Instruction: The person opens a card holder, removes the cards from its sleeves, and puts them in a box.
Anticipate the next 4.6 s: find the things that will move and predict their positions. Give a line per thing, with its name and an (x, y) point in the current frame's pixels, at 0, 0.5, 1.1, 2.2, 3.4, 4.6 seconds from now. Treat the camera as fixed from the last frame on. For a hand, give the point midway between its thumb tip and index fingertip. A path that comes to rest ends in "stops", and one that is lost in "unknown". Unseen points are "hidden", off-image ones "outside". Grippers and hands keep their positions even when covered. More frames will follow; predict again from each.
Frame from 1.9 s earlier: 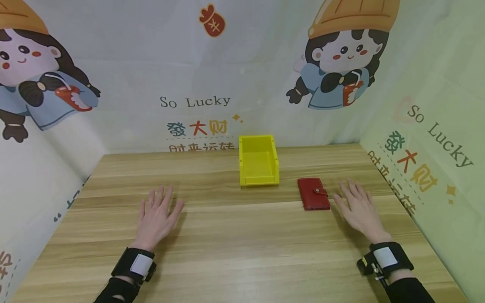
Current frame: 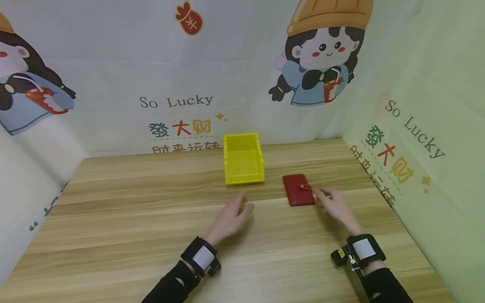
red card holder: (299, 190) (297, 190) (290, 194) (265, 205) (241, 214) (241, 222)
left hand: (242, 194) (251, 194) (264, 195) (247, 199) (225, 205) (225, 210)
right hand: (305, 187) (296, 186) (287, 190) (263, 201) (240, 209) (242, 216)

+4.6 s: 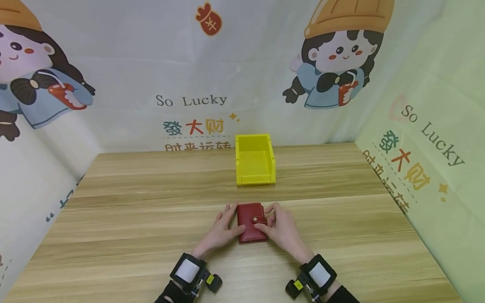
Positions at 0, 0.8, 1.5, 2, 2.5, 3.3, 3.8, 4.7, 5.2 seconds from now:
right hand: (252, 216) (248, 218) (248, 217) (249, 217) (250, 216) (264, 212) (273, 216) (268, 215) (257, 215)

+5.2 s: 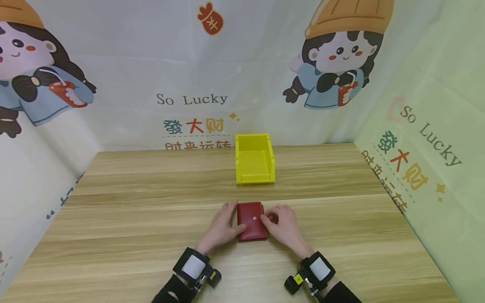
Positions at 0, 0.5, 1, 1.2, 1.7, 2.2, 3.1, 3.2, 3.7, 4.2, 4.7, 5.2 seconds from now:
red card holder: (252, 221) (253, 221) (253, 221) (254, 221) (253, 220) (251, 220) (248, 223) (248, 223) (244, 224) stops
left hand: (236, 209) (246, 216) (248, 213) (248, 212) (247, 212) (245, 208) (235, 206) (233, 206) (222, 213) (214, 220) (211, 221) (216, 217)
right hand: (257, 213) (255, 215) (256, 215) (256, 214) (256, 213) (252, 208) (238, 210) (237, 211) (241, 213) (254, 211) stops

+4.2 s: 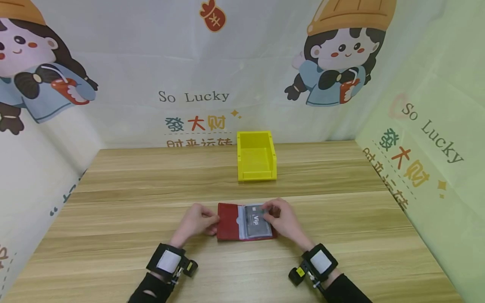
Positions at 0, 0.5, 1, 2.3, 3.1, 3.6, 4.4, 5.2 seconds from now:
black VIP card: (256, 221) (256, 221) (256, 221) (256, 221) (253, 221) (253, 221) (249, 220) (238, 222)
left hand: (216, 217) (213, 218) (218, 215) (238, 212) (239, 213) (238, 213) (237, 213) (227, 214)

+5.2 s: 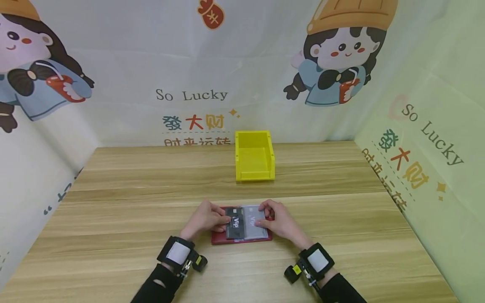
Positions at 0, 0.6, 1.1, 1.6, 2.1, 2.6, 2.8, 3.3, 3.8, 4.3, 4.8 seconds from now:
black VIP card: (235, 223) (230, 219) (235, 205) (244, 188) (251, 174) (254, 166) (255, 167) (244, 172) (245, 175) (247, 175) (240, 175)
yellow plastic bin: (255, 156) (255, 156) (255, 156) (255, 156) (255, 156) (255, 156) (255, 156) (249, 164) (247, 170) (242, 170) (241, 168)
left hand: (224, 214) (220, 211) (224, 198) (232, 182) (243, 173) (247, 166) (246, 167) (236, 171) (239, 175) (240, 176) (234, 178)

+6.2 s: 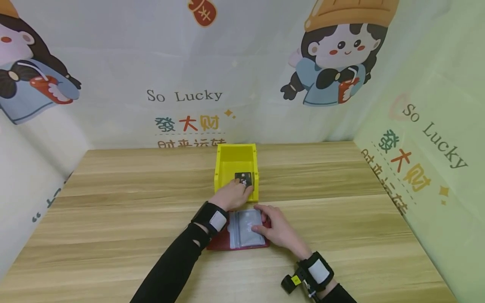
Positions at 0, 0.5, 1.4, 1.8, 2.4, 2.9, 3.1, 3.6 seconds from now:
left hand: (242, 187) (241, 185) (233, 194) (232, 219) stops

